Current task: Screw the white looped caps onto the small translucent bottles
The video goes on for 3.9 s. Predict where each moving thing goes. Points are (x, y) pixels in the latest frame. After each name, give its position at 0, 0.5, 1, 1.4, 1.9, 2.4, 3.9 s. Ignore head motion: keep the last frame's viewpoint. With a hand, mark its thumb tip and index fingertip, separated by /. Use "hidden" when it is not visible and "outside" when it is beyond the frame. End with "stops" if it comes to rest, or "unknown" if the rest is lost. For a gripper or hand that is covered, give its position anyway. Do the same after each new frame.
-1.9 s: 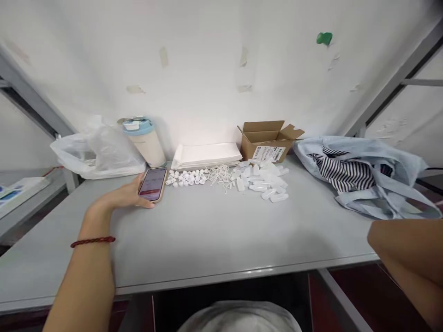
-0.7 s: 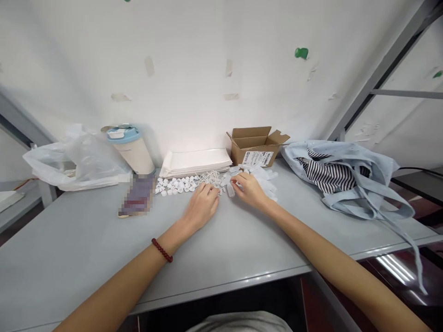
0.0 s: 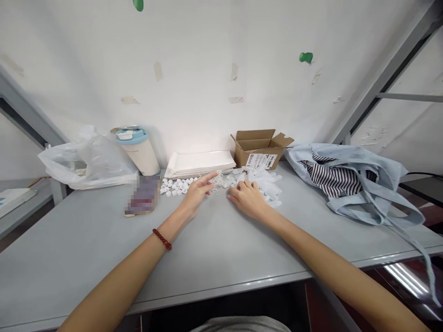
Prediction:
small translucent bottle: (230, 192) (233, 188) (227, 190) (225, 193) (225, 193) (230, 190) (177, 212)
white looped cap: (211, 182) (209, 183) (212, 184) (220, 187) (223, 188) (228, 190) (179, 198)
left hand: (214, 185)/(218, 174) (211, 184)/(215, 178) (214, 185)/(212, 182) (217, 190)/(222, 188) (216, 193)/(225, 191) (222, 198)/(231, 195) (181, 222)/(181, 202)
right hand: (230, 195)/(231, 194) (234, 189)/(230, 187) (227, 195)/(225, 184) (225, 198)/(221, 186) (226, 196)/(221, 188) (227, 191)/(228, 185) (220, 202)/(216, 202)

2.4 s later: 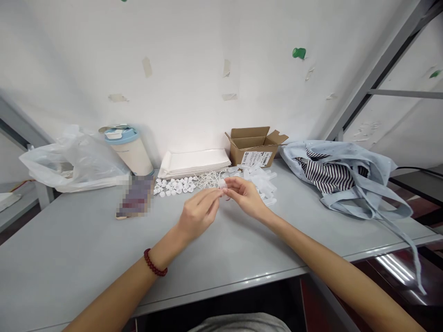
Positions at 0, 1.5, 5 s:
small translucent bottle: (224, 189) (171, 213) (154, 215)
white looped cap: (222, 189) (172, 199) (159, 202)
left hand: (216, 197)/(225, 194) (175, 223)/(175, 202) (204, 191)/(206, 194)
right hand: (221, 190)/(222, 183) (214, 202)/(211, 202) unknown

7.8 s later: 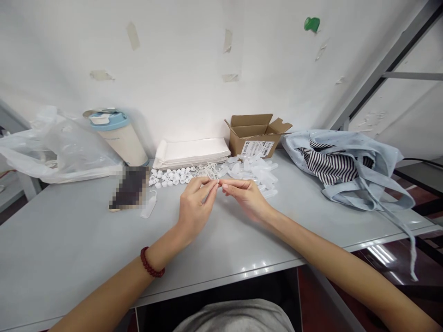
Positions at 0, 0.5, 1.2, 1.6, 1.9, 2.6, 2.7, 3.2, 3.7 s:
white looped cap: (219, 183) (218, 178) (217, 182) (213, 179) (209, 187) (215, 187) (216, 186) (221, 187) (225, 183)
small translucent bottle: hidden hidden hidden hidden (234, 174) (232, 186) (229, 187) (226, 191) (227, 184)
left hand: (215, 186)/(222, 182) (214, 185)/(221, 178) (215, 181)/(218, 180) (213, 180)/(212, 180) (210, 187)/(211, 190) (215, 189)/(217, 189) (216, 189)/(218, 188) (218, 192)/(226, 189) (220, 197)/(232, 189)
right hand: (223, 186)/(219, 181) (226, 182)/(221, 177) (224, 187)/(217, 179) (233, 171)/(233, 178) (235, 176)/(232, 175) (235, 189)/(233, 187) (230, 191)/(228, 189) (225, 196)/(221, 187) (225, 188)/(222, 183)

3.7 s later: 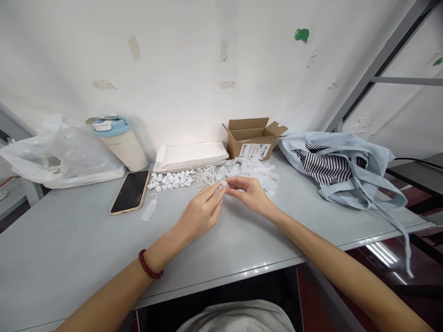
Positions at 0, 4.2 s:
white looped cap: (224, 185) (161, 194)
small translucent bottle: (225, 186) (154, 211)
left hand: (219, 199)/(230, 191) (156, 219)/(160, 203)

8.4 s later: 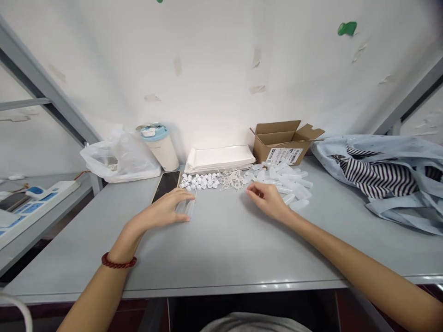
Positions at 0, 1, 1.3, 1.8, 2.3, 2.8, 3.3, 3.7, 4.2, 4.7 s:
white looped cap: (193, 195) (192, 194) (192, 194) (188, 193) (184, 195) (187, 190) (188, 186) (188, 187) (189, 193) (186, 195)
small translucent bottle: (190, 209) (190, 207) (190, 207) (186, 207) (187, 206) (193, 200) (192, 197) (193, 196) (192, 203) (190, 205)
left hand: (192, 217)/(196, 201) (187, 218)/(190, 195) (177, 204)/(178, 188) (174, 193)/(165, 184) (174, 212)/(182, 194) (190, 190)/(191, 190) (190, 189)/(192, 188) (190, 187)/(196, 186) (191, 193)/(195, 197) (184, 203)/(179, 201)
right hand: (248, 192)/(248, 197) (241, 204)/(241, 209) (231, 206)/(229, 203) (186, 220)/(190, 195) (185, 218)/(185, 198) (193, 209)/(186, 189) (191, 208)/(190, 185) (195, 201)/(188, 186) (190, 212)/(184, 190) (184, 220)/(186, 194)

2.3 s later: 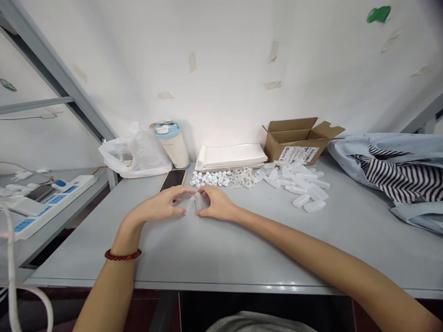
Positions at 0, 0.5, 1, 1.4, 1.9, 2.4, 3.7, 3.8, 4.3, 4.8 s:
white looped cap: (197, 192) (200, 187) (202, 183) (203, 184) (203, 190) (199, 192) (193, 196) (194, 196) (198, 197) (198, 194)
small translucent bottle: (199, 203) (205, 197) (204, 194) (206, 193) (204, 200) (201, 202) (193, 207) stops
left hand: (186, 209)/(194, 191) (203, 188)/(204, 188) (203, 186)/(205, 186) (203, 184)/(208, 184) (204, 190)/(207, 194) (195, 200)/(190, 197) (192, 202)/(192, 201) (191, 204)/(191, 202) (192, 199)/(189, 200) (193, 192)/(190, 194)
right hand: (197, 214)/(196, 195) (205, 207)/(198, 186) (203, 205)/(202, 182) (206, 199)/(201, 183) (201, 209)/(197, 187) (195, 217)/(197, 191) (189, 221)/(197, 201) (188, 223)/(197, 202) (186, 223)/(198, 202) (207, 197)/(215, 188)

